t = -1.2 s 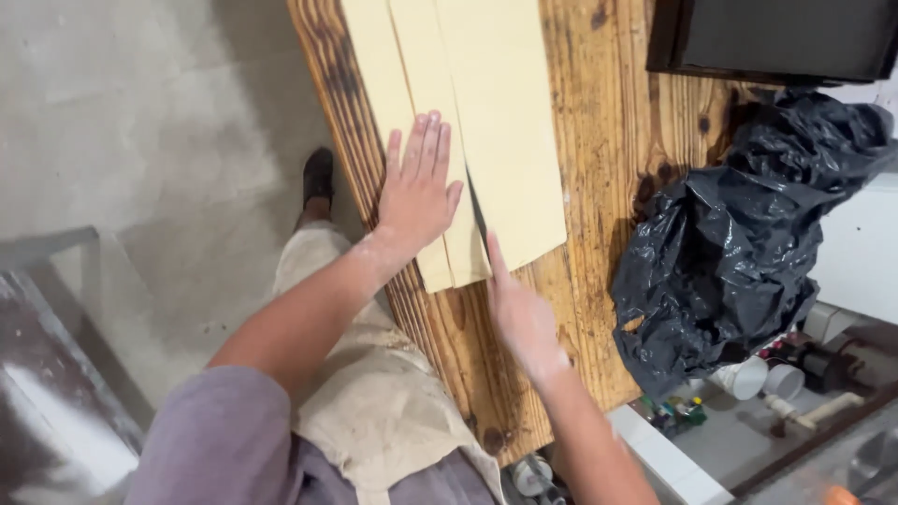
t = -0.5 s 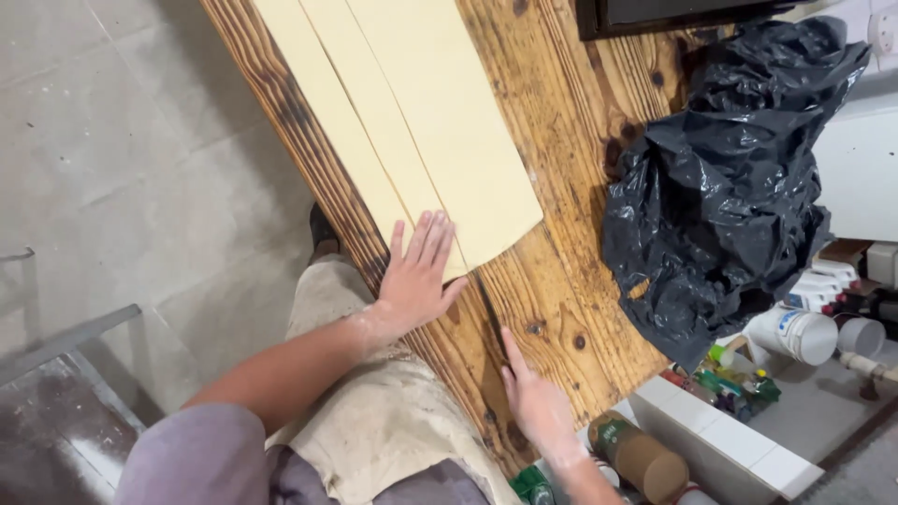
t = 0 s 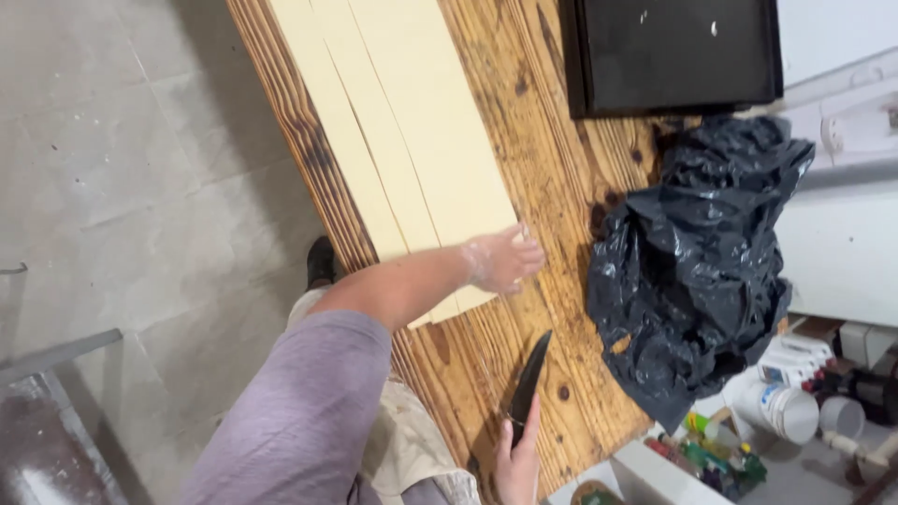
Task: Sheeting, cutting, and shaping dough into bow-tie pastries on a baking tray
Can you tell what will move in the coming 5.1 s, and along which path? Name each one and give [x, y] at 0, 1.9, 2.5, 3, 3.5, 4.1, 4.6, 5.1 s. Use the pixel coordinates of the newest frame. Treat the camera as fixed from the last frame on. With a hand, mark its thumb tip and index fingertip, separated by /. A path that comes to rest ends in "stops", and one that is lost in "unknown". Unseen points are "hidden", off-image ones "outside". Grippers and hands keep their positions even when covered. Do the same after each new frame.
black kitchen knife: [528, 389] hidden hidden [575, 220] [574, 219] [571, 221] [541, 197] outside
left hand: [526, 292]/[547, 265] outside outside outside outside outside [303, 68]/[275, 25] [296, 57]/[269, 10]

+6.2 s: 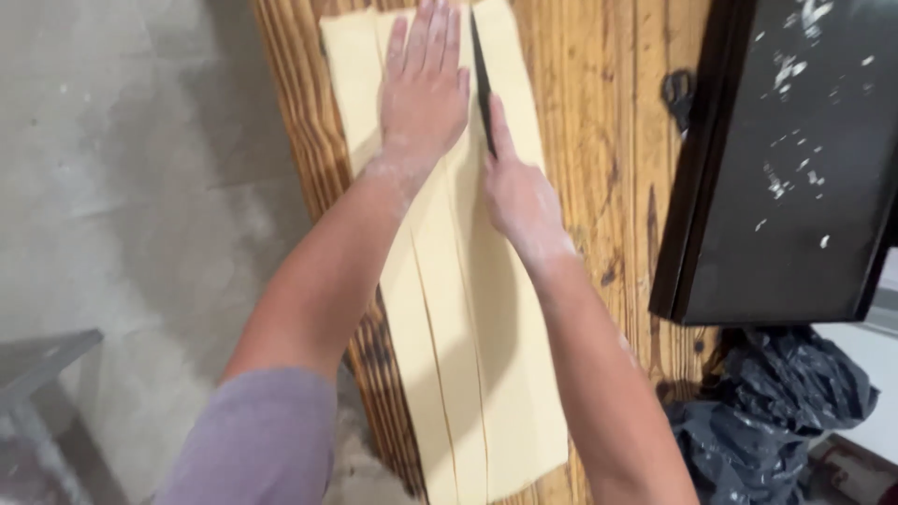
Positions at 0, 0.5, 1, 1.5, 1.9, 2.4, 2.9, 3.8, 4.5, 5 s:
black kitchen knife: [483, 87] [499, 196] [524, 340] [537, 482] [542, 503] outside outside [518, 67] [530, 190] [533, 261]
left hand: [468, 64]/[452, 7] [495, 180]/[480, 124] [515, 322]/[510, 270] [517, 368]/[520, 330] [532, 473]/[530, 427] outside/[551, 492] [555, 488]/[583, 483] [467, 173]/[458, 115] [501, 69]/[490, 63] [527, 185]/[511, 136]
right hand: [490, 153]/[499, 96] [503, 267]/[512, 216] [529, 399]/[530, 347] outside/[548, 498] outside outside outside [515, 122]/[537, 67] [529, 248]/[545, 202] [536, 323]/[549, 277]

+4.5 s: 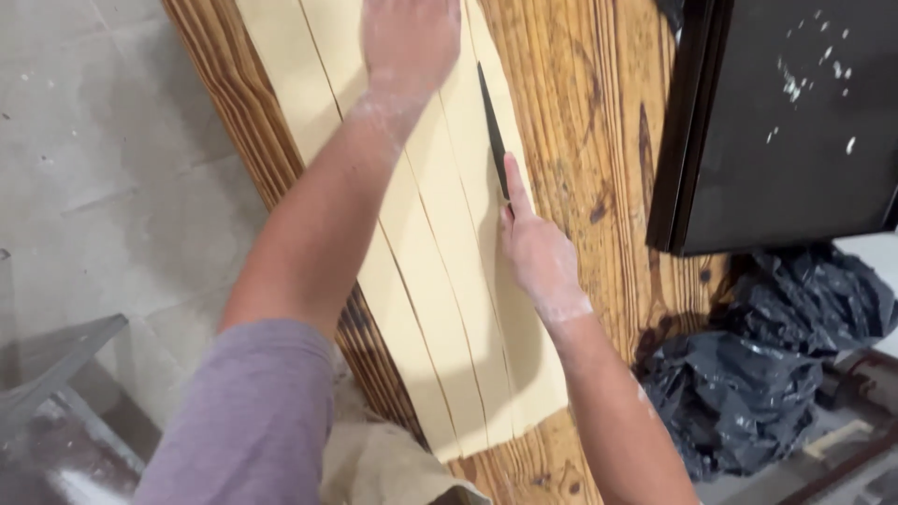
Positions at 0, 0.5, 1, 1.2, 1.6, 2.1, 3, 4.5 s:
black kitchen knife: [497, 143] [501, 213] [509, 255] [521, 323] [527, 333] [537, 377] [545, 446] [524, 491]
left hand: [446, 3]/outside [491, 137]/[468, 83] [518, 258]/[508, 209] [515, 254]/[507, 209] [535, 337]/[529, 294] [546, 397]/[548, 357] [544, 401]/[556, 368] [554, 461]/[594, 450]
right hand: [502, 208]/[514, 154] [517, 286]/[527, 236] [532, 337]/[538, 292] [547, 396]/[554, 352] [554, 414]/[557, 371] [567, 466]/[564, 422] outside/[575, 494] outside

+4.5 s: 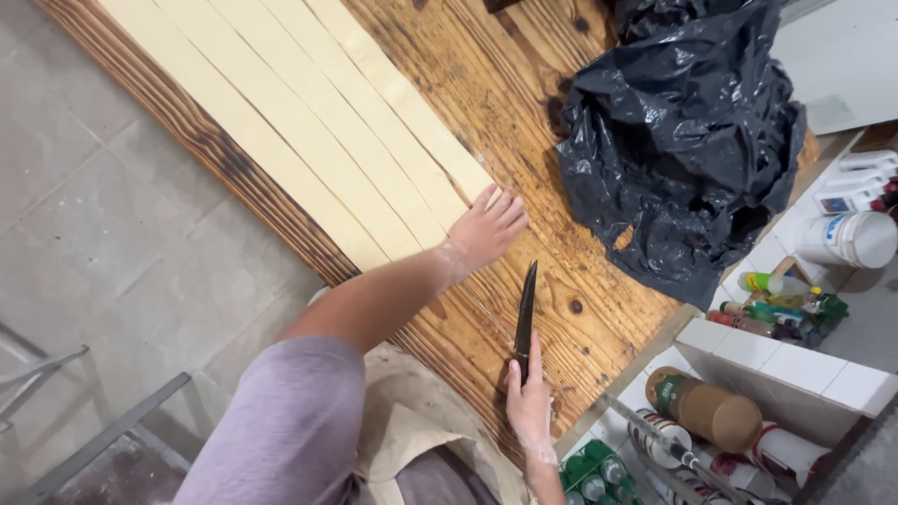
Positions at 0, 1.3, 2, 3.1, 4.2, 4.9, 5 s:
black kitchen knife: [523, 327] [516, 279] [509, 291] stops
long dough sheet cut into strips: [288, 112] [288, 112] [303, 103] [277, 65] [261, 60] stops
left hand: [497, 244]/[530, 214] outside outside outside [460, 181]/[480, 154] [337, 43]/[335, 2] [314, 7]/outside
right hand: [515, 365]/[536, 332] [481, 305]/[519, 292] [474, 191]/[489, 181] [483, 192]/[498, 175] [452, 228]/[466, 210] [502, 305]/[536, 288] [487, 319]/[530, 298]

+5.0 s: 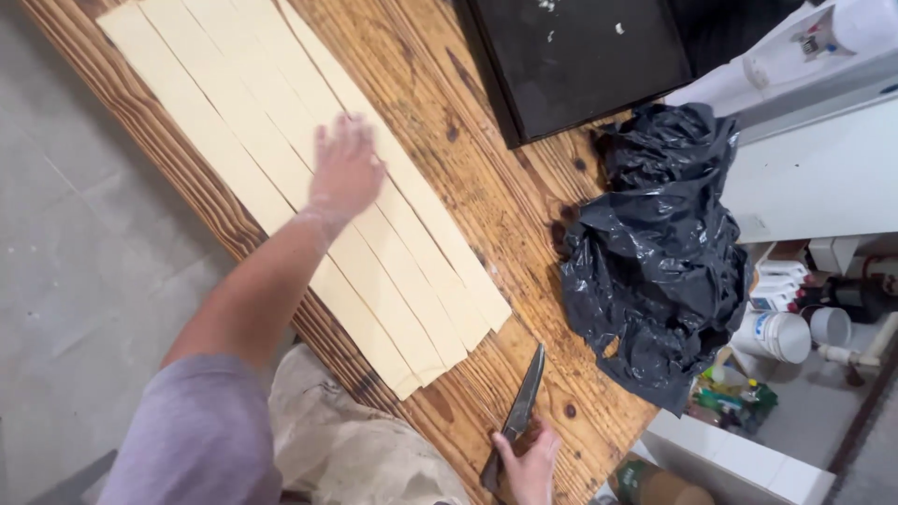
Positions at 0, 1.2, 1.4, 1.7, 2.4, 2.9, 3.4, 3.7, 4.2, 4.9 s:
black kitchen knife: [516, 414] [426, 162] [392, 121] [382, 110] [442, 193] [496, 247] [527, 355] [500, 352] [382, 305] [66, 170]
thin dough scrap: hidden hidden hidden hidden hidden [426, 168] [475, 206] [433, 372] [312, 352] [21, 255]
left hand: [383, 161]/[369, 121] [387, 135]/[360, 96] [386, 134]/[357, 95] [394, 144]/[368, 107] [428, 186]/[411, 153] [449, 221]/[456, 185] [459, 199]/[459, 205] [441, 343]/[445, 346] [304, 350]/[305, 329] [26, 253]/[87, 239]
right hand: [496, 437]/[536, 417] [443, 206]/[442, 166] [412, 166]/[408, 127] [404, 158]/[400, 122] [472, 247]/[456, 209] [530, 302]/[509, 273] [510, 384]/[518, 383] [451, 388]/[470, 379] [324, 358]/[354, 344] [14, 252]/[57, 227]

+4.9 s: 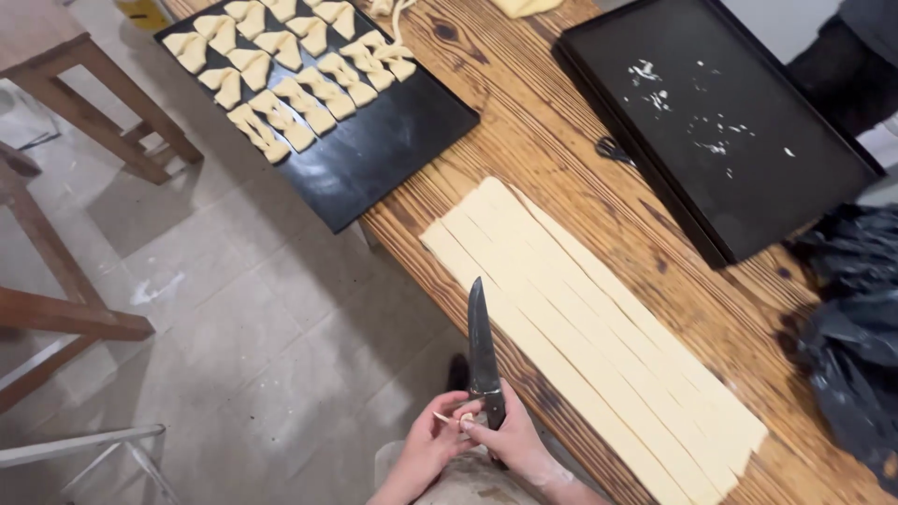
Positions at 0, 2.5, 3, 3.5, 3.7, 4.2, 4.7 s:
black kitchen knife: [483, 356] hidden hidden [562, 443] [571, 444] [585, 447] [532, 353]

